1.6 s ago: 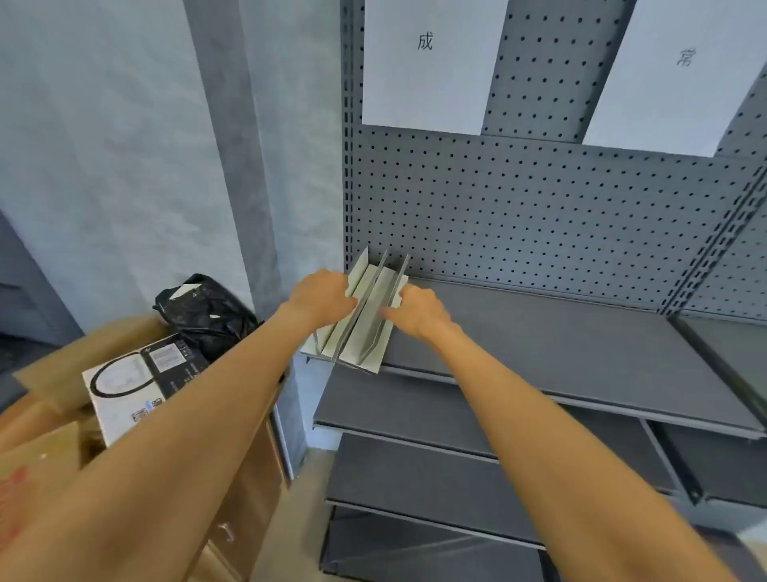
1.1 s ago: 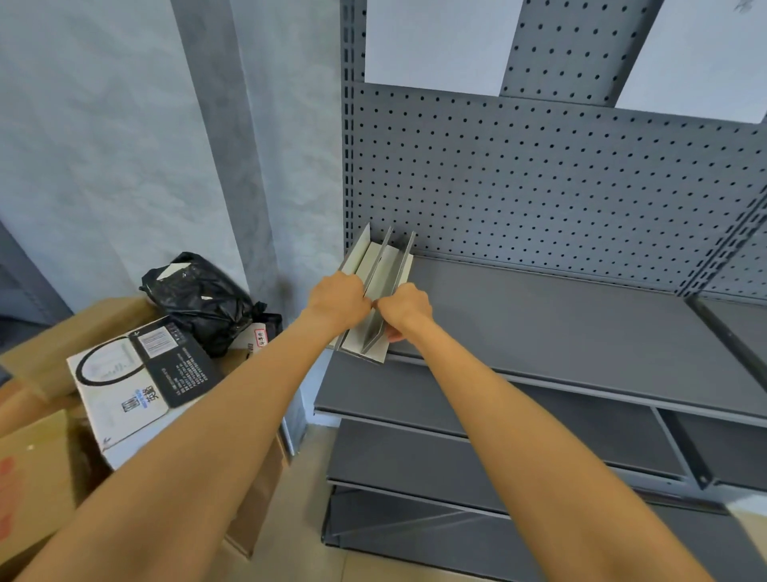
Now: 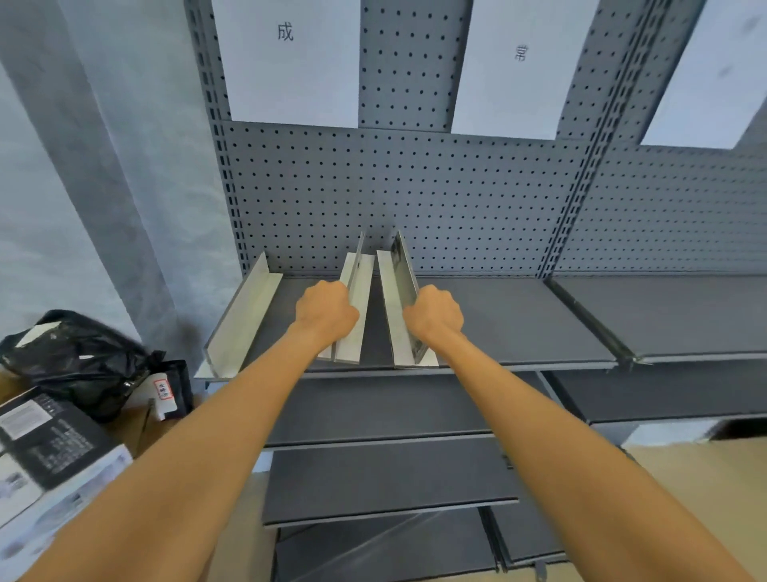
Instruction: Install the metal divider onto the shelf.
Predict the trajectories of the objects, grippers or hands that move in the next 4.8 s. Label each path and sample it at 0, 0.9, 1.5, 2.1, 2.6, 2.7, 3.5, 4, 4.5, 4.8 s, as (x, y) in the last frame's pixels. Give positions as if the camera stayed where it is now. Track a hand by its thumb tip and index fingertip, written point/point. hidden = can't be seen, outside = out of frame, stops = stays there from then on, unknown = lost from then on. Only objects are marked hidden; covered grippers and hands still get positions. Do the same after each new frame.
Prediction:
cream metal shelf divider: (352, 302) (546, 315) (541, 320) (539, 320) (539, 321) (539, 320) (567, 306) (709, 277) outside outside
cream metal shelf divider: (404, 300) (611, 315) (603, 313) (593, 315) (590, 313) (591, 313) stops
left hand: (336, 311)/(335, 316) (526, 321)/(535, 324) (524, 329)/(533, 337) (522, 330)/(528, 339) (522, 327)/(530, 337) (522, 327)/(531, 337) (547, 314)/(558, 317) (677, 279)/(694, 284) outside outside
right hand: (419, 310)/(421, 312) (626, 318)/(634, 321) (612, 318)/(621, 319) (608, 321)/(612, 321) (605, 319)/(606, 316) (606, 319)/(608, 318) (667, 304)/(666, 289) outside outside outside

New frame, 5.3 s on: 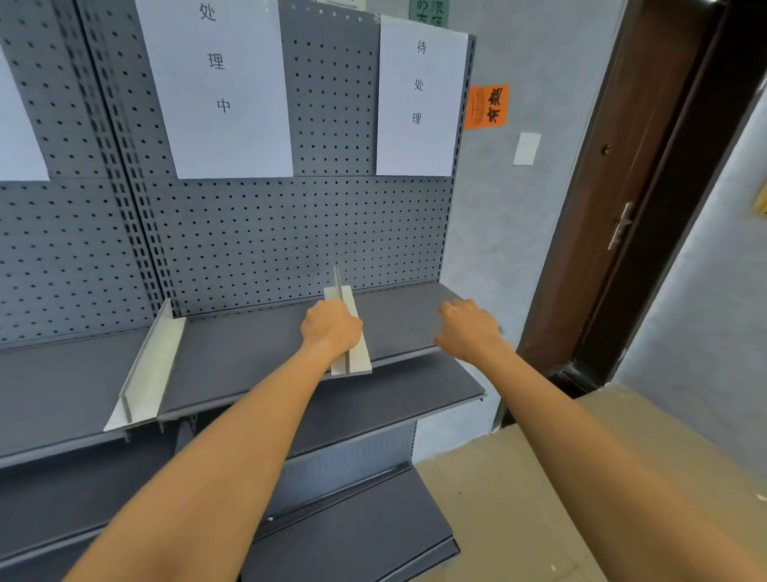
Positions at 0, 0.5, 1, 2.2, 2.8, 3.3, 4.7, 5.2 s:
left hand: (342, 323)/(342, 332) (356, 315)/(354, 320) (366, 327)/(372, 328) (361, 328)/(364, 333) (370, 309)/(363, 327) (250, 295)/(244, 307) outside outside
right hand: (448, 329)/(446, 310) (423, 309)/(422, 291) (417, 313)/(413, 300) (404, 320)/(403, 318) (405, 317)/(401, 312) (344, 268)/(339, 265) outside outside

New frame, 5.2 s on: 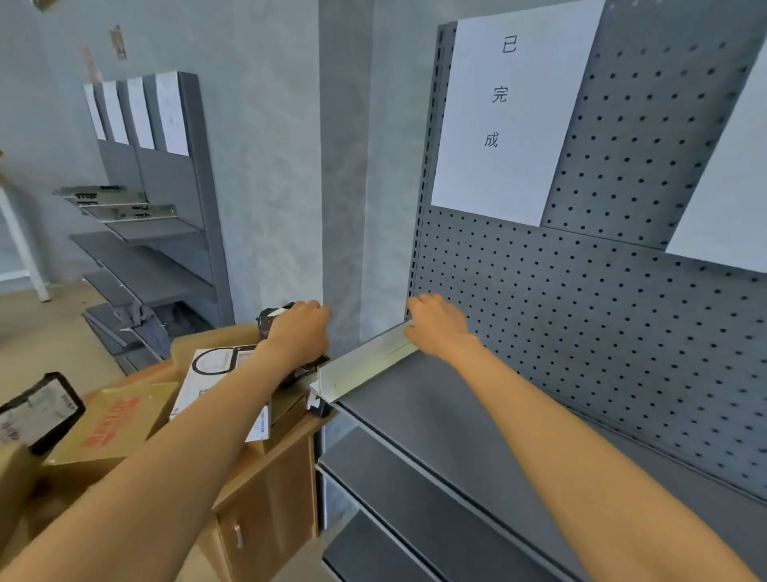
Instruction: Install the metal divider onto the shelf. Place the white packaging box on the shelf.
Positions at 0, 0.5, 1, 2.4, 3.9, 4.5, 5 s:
cream metal shelf divider: (369, 362) (369, 362) (372, 367) (515, 442) (509, 451) stops
left hand: (316, 323)/(323, 313) (306, 330)/(318, 323) (324, 330)/(343, 323) (426, 395)/(432, 393) (422, 395)/(432, 375) (356, 382)/(361, 345) (164, 389)/(171, 357)
right hand: (415, 319)/(413, 310) (362, 331)/(379, 340) (356, 351)/(360, 356) (517, 447)/(512, 450) (524, 424)/(549, 432) (485, 431)/(497, 393) (278, 380)/(291, 344)

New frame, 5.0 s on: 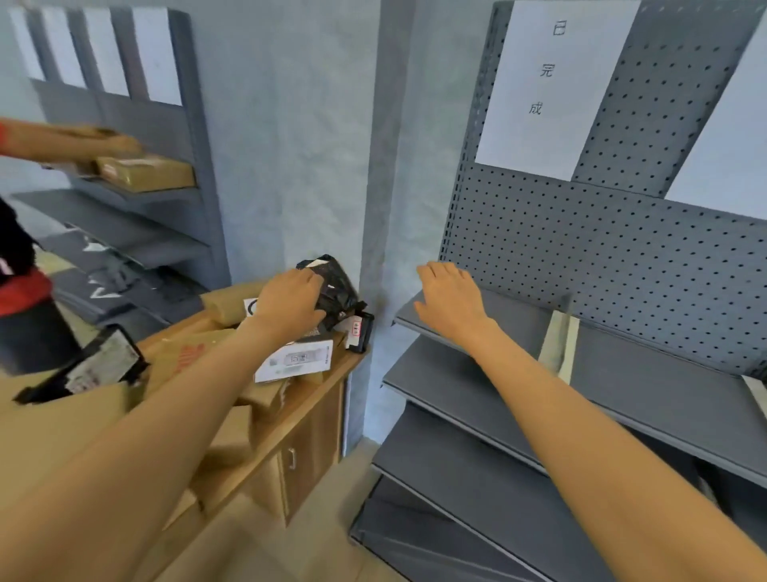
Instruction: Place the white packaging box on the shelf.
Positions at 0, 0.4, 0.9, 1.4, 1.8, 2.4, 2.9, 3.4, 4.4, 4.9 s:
white packaging box: (288, 342) (288, 342) (288, 342) (288, 334) (288, 336) (282, 326) (282, 269) (278, 274) (261, 221) (272, 233)
left hand: (323, 308)/(317, 284) (258, 322)/(252, 297) (256, 345)/(248, 327) (263, 354)/(249, 335) (275, 359)/(255, 342) (263, 314)/(252, 310) (264, 243)/(228, 219) (272, 256)/(265, 216) (212, 215)/(191, 214) (234, 219)/(221, 201)
right hand: (421, 294)/(422, 269) (328, 310)/(328, 286) (323, 331)/(324, 313) (316, 339)/(320, 317) (318, 353)/(326, 335) (311, 310)/(314, 301) (310, 234)/(314, 250) (298, 213)/(312, 230) (309, 218)/(306, 226) (303, 189)/(307, 198)

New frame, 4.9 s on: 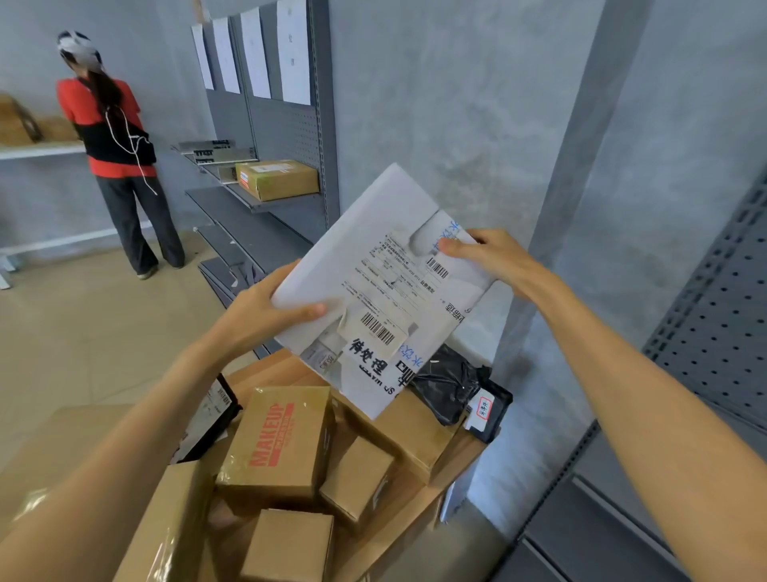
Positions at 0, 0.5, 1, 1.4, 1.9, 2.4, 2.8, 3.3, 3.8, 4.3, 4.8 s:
white packaging box: (383, 290) (373, 291) (356, 240) (404, 251) (594, 348) hidden hidden hidden hidden hidden hidden
left hand: (324, 303)/(314, 260) (311, 300)/(304, 283) (297, 272)/(298, 265) (336, 294)/(336, 260) (464, 389)/(461, 337) unknown
right hand: (437, 241)/(442, 252) (429, 232)/(475, 206) (397, 283)/(416, 263) (455, 306)/(471, 286) (732, 496)/(727, 410) unknown

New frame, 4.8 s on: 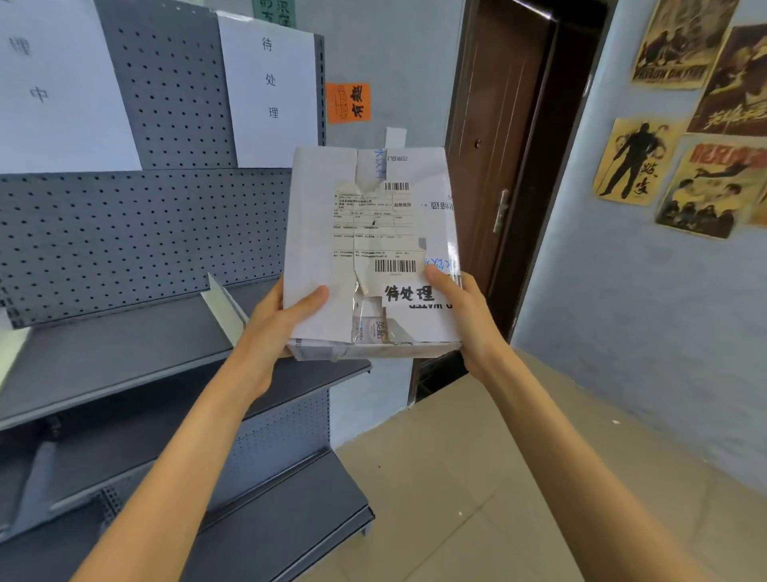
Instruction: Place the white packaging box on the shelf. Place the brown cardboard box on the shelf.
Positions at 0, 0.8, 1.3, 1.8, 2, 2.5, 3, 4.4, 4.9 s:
white packaging box: (372, 252) (312, 251) (292, 262) (288, 271) (287, 273) (287, 274) (287, 276) hidden hidden
left hand: (326, 289)/(321, 270) (287, 262)/(280, 264) (268, 267)/(259, 273) (259, 273)/(258, 279) (259, 274)/(258, 280) (259, 275)/(257, 278) (235, 247)/(214, 234) unknown
right hand: (422, 270)/(432, 269) (343, 248)/(341, 256) (312, 254)/(313, 263) (304, 260)/(304, 269) (303, 260)/(303, 271) (302, 261)/(305, 272) (283, 237)/(281, 221) outside unknown

